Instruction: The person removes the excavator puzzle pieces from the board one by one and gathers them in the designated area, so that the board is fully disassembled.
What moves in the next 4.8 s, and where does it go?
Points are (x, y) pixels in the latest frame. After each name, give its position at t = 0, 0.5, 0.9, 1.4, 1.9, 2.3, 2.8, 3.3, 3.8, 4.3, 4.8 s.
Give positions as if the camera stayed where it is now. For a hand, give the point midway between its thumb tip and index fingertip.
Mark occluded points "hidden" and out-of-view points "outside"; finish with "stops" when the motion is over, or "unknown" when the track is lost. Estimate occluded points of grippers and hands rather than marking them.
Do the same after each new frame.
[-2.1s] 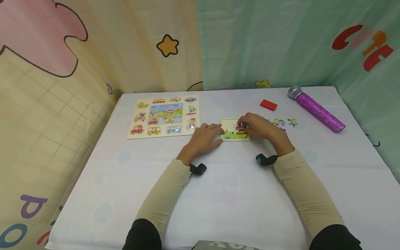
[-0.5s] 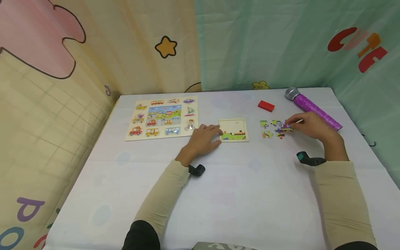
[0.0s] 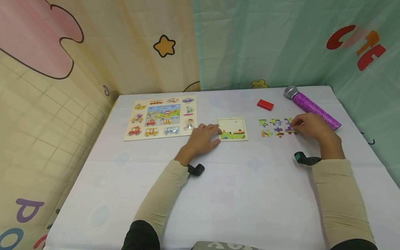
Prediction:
green and blue corner jigsaw piece: (224, 135) (224, 135) (224, 135) (224, 135) (225, 135) (225, 134) (231, 127) (265, 138) (267, 142) stops
right hand: (293, 127) (293, 128) (292, 125) (230, 132) (224, 136) (223, 135) (232, 125) (270, 137) (271, 141) stops

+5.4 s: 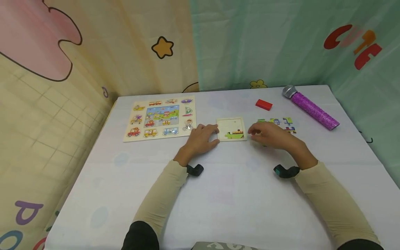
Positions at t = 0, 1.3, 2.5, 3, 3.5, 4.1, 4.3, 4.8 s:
green edge jigsaw piece: (231, 136) (231, 136) (277, 142) (280, 144) stops
right hand: (249, 137) (230, 135) (279, 142) (284, 143) (283, 143) (283, 142) (281, 140) (243, 133)

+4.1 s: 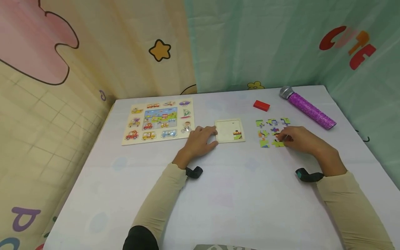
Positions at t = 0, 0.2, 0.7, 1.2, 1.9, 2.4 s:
green and red corner jigsaw piece: (238, 135) (238, 135) (238, 135) (237, 135) (237, 136) (259, 133)
right hand: (282, 142) (279, 140) (241, 134) (235, 138) (236, 134) (260, 130)

